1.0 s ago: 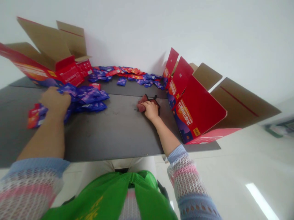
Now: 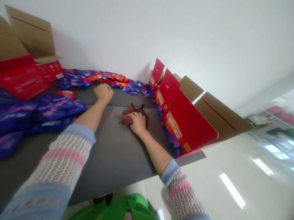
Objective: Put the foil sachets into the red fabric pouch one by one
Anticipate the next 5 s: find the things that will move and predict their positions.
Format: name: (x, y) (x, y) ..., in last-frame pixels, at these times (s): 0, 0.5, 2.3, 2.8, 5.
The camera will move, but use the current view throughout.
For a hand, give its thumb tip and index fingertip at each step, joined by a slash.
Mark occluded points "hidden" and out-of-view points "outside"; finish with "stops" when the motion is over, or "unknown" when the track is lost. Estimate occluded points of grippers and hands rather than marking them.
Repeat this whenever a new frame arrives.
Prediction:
reddish-brown fabric pouch: (131, 114) (130, 114) (123, 118) (124, 119) (115, 122)
blue foil sachet: (103, 91) (104, 90) (111, 130) (112, 128) hidden
left hand: (109, 90)/(108, 89) (111, 93)/(106, 91) (118, 133)/(103, 107) (116, 134)/(107, 108) (116, 134)/(114, 115)
right hand: (132, 122)/(126, 115) (132, 122)/(126, 115) (126, 125)/(114, 119) (129, 125)/(122, 120) (121, 130)/(112, 124)

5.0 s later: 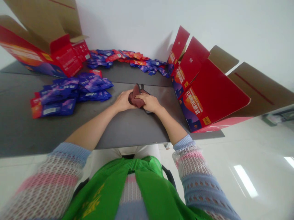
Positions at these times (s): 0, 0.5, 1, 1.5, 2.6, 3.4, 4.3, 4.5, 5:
reddish-brown fabric pouch: (137, 97) (152, 92) (137, 97) hidden (150, 92) (154, 87) (145, 95) (148, 93) (138, 102)
blue foil sachet: hidden (139, 100) (140, 100) (142, 101) (141, 102) (137, 92) (137, 102) (138, 99) (147, 93)
left hand: (138, 108)/(136, 92) (138, 107)/(136, 92) (139, 108)/(137, 95) (138, 108)/(136, 93) (137, 106)/(139, 95) (131, 91)/(133, 92) (136, 101)/(139, 98) (134, 98)/(139, 97) (131, 95)/(137, 95)
right hand: (143, 105)/(135, 99) (152, 97)/(150, 92) (141, 104)/(134, 104) unknown

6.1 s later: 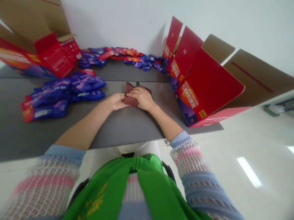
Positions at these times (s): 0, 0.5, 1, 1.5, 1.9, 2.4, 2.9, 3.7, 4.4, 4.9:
reddish-brown fabric pouch: (131, 96) (148, 86) (133, 98) (147, 95) (133, 96) (148, 89) (133, 98) (134, 97) (147, 92) (153, 89)
blue foil sachet: (135, 97) (137, 98) (143, 91) (134, 96) (135, 96) (137, 97) (144, 92) (140, 95) (136, 97) hidden
right hand: (134, 100)/(127, 96) (150, 90)/(147, 82) (133, 104)/(130, 101) (148, 100)/(145, 97) (138, 101)/(130, 93) (148, 91)/(146, 86) (136, 103)/(129, 97) (139, 101)/(130, 96) unknown

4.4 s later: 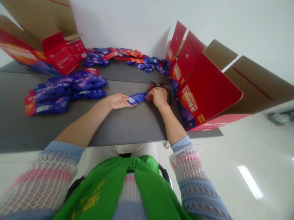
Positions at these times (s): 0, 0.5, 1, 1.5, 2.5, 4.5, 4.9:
reddish-brown fabric pouch: (148, 93) (155, 91) (155, 91) (156, 91) (154, 91) (150, 91) (144, 92)

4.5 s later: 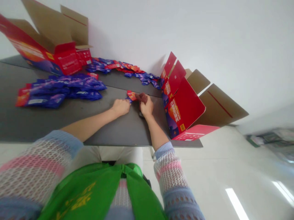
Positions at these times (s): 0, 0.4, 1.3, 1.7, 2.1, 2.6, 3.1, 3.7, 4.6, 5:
reddish-brown fabric pouch: (142, 100) (137, 100) (138, 100) (127, 102) (121, 109) (139, 96) (122, 106) (145, 94) (148, 94) (126, 102)
blue foil sachet: (129, 101) (127, 102) (124, 103) (119, 105) (127, 100) (125, 104) stops
red-orange foil sachet: (132, 95) (129, 94) (121, 90) stops
right hand: (142, 101)/(143, 96) (138, 101)/(138, 92) (137, 102)/(137, 94) (128, 111)/(124, 100) (122, 107)/(119, 107) (138, 98)/(139, 91) (124, 116)/(117, 108) (149, 92)/(150, 91) (155, 92)/(153, 93) (130, 107)/(129, 98)

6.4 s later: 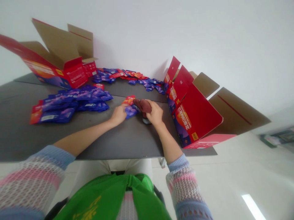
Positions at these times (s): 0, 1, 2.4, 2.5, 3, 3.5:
reddish-brown fabric pouch: (143, 108) (146, 107) (126, 115) (128, 114) (141, 109) (126, 120)
blue foil sachet: (131, 111) (132, 111) (139, 110) (139, 110) (132, 116) (142, 112)
left hand: (130, 112)/(131, 107) (126, 112)/(131, 110) (130, 107)/(131, 107) (131, 109)/(132, 109) (128, 113)/(132, 113) (129, 114)/(133, 113)
right hand: (146, 110)/(145, 101) (149, 111)/(145, 103) (133, 122)/(125, 114) (135, 120)/(128, 112) (144, 111)/(142, 106) (131, 122)/(123, 121)

